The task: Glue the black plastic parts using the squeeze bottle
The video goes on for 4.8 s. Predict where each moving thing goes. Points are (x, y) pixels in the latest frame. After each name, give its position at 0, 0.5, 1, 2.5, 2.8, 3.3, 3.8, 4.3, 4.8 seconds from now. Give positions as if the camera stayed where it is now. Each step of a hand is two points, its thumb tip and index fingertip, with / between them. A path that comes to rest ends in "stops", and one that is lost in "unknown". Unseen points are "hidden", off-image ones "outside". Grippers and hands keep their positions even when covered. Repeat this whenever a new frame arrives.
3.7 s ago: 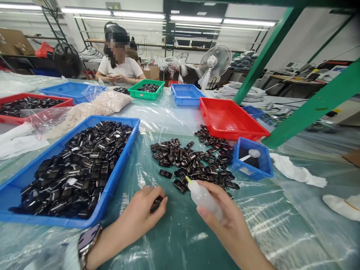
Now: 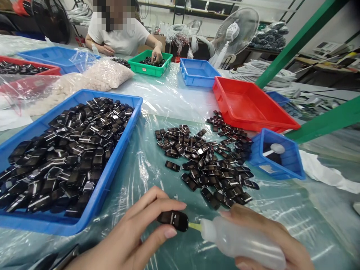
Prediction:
translucent squeeze bottle with yellow nozzle: hidden hidden (242, 242) (174, 186) (167, 194) (181, 179) stops
glossy black plastic part: (173, 220) (173, 224) (174, 224) (149, 186) (150, 185) (148, 181) (159, 198) (169, 220) (173, 232)
left hand: (172, 223)/(188, 210) (176, 230)/(189, 216) (175, 229)/(188, 216) (149, 177)/(142, 209) (153, 176)/(156, 204) (146, 175)/(153, 200) (157, 197)/(164, 204) (170, 225)/(175, 213) (175, 247)/(179, 225)

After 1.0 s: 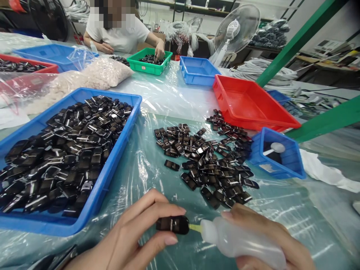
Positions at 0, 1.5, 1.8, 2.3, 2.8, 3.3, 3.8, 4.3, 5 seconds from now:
translucent squeeze bottle with yellow nozzle: (242, 242) (173, 186) (166, 194) (180, 178) (178, 180) (178, 180) (178, 180) (183, 173) (238, 200)
glossy black plastic part: (173, 224) (148, 185) (149, 185) (147, 181) (158, 198) (168, 220) (172, 232) hidden hidden
glossy black plastic part: (172, 165) (172, 165) (172, 165) (172, 165) (172, 165) (172, 165) (172, 165) (172, 165) (165, 199)
left hand: (174, 229)/(187, 217) (148, 176)/(140, 208) (151, 176)/(155, 204) (145, 175)/(152, 199) (156, 197)/(163, 204) (169, 225)/(174, 213) (173, 248)/(178, 226) (148, 178)/(150, 160) (169, 195)/(171, 199)
right hand: (236, 258)/(224, 218) (194, 201)/(186, 198) (178, 197)/(170, 175) (181, 183)/(185, 173) (181, 201)/(175, 212) (185, 225)/(185, 231) (184, 229)/(180, 219) (178, 181)/(185, 165) (236, 199)/(228, 178)

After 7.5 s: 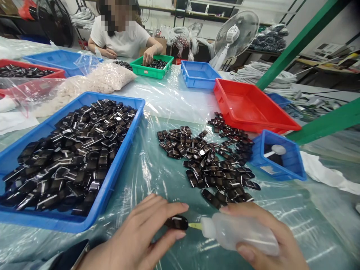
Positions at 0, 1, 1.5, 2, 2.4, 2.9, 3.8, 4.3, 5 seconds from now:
translucent squeeze bottle with yellow nozzle: (239, 234) (243, 232) (242, 231) (241, 229) (241, 229) (240, 230) (239, 230) (238, 225) (235, 218)
glossy black plastic part: (177, 223) (178, 218) (178, 218) (178, 218) (181, 225) (179, 226) (175, 221) (174, 222) (168, 205)
left hand: (183, 230)/(188, 211) (173, 223)/(184, 208) (174, 224)/(184, 210) (173, 221)/(183, 208) (175, 227)/(187, 213) (177, 234)/(185, 217) (173, 227)/(181, 210) (172, 230)/(181, 212) (165, 208)/(175, 196)

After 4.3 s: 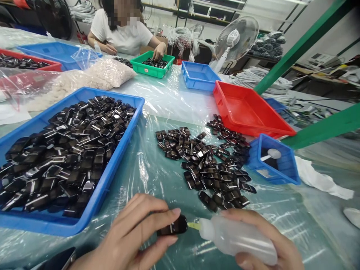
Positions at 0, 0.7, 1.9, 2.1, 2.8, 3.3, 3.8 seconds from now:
translucent squeeze bottle with yellow nozzle: (236, 229) (233, 222) (192, 194) (192, 194) (192, 194) (192, 194) (205, 203)
glossy black plastic part: (172, 226) (166, 208) (161, 210) (163, 215) (176, 243) hidden hidden
left hand: (170, 234)/(179, 215) (163, 210)/(174, 198) (156, 213)/(170, 202) (158, 220)/(173, 209) (168, 240)/(186, 231) (125, 165)/(126, 140) (173, 157)/(172, 148)

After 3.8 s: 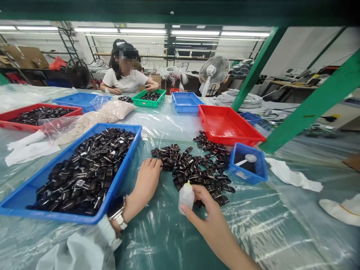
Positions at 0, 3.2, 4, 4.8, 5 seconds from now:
translucent squeeze bottle with yellow nozzle: (186, 198) hidden (198, 209) (193, 195) (175, 188)
glossy black plastic part: hidden (161, 206) (162, 207) (151, 187) (150, 192)
left hand: (165, 168)/(164, 162) (160, 210)/(168, 202) (158, 209)/(166, 201) (147, 190)/(153, 184) (146, 194)/(153, 187)

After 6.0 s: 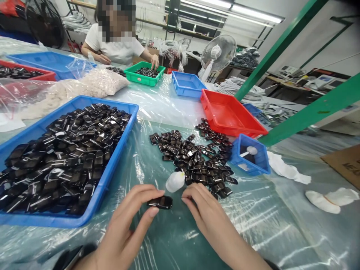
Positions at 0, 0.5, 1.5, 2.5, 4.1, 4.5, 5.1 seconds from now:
translucent squeeze bottle with yellow nozzle: (175, 181) (175, 181) (195, 174) hidden (324, 248) (331, 255) (285, 233)
glossy black plastic part: (160, 202) (168, 214) hidden hidden hidden hidden hidden
left hand: (154, 205)/(164, 196) (163, 218)/(171, 207) (95, 170)/(99, 143) outside/(44, 266) (330, 205)/(291, 192) (287, 151)/(286, 144) (187, 183)/(188, 177)
right hand: (185, 198)/(183, 207) (185, 212)/(182, 216) (189, 177)/(191, 164) unknown

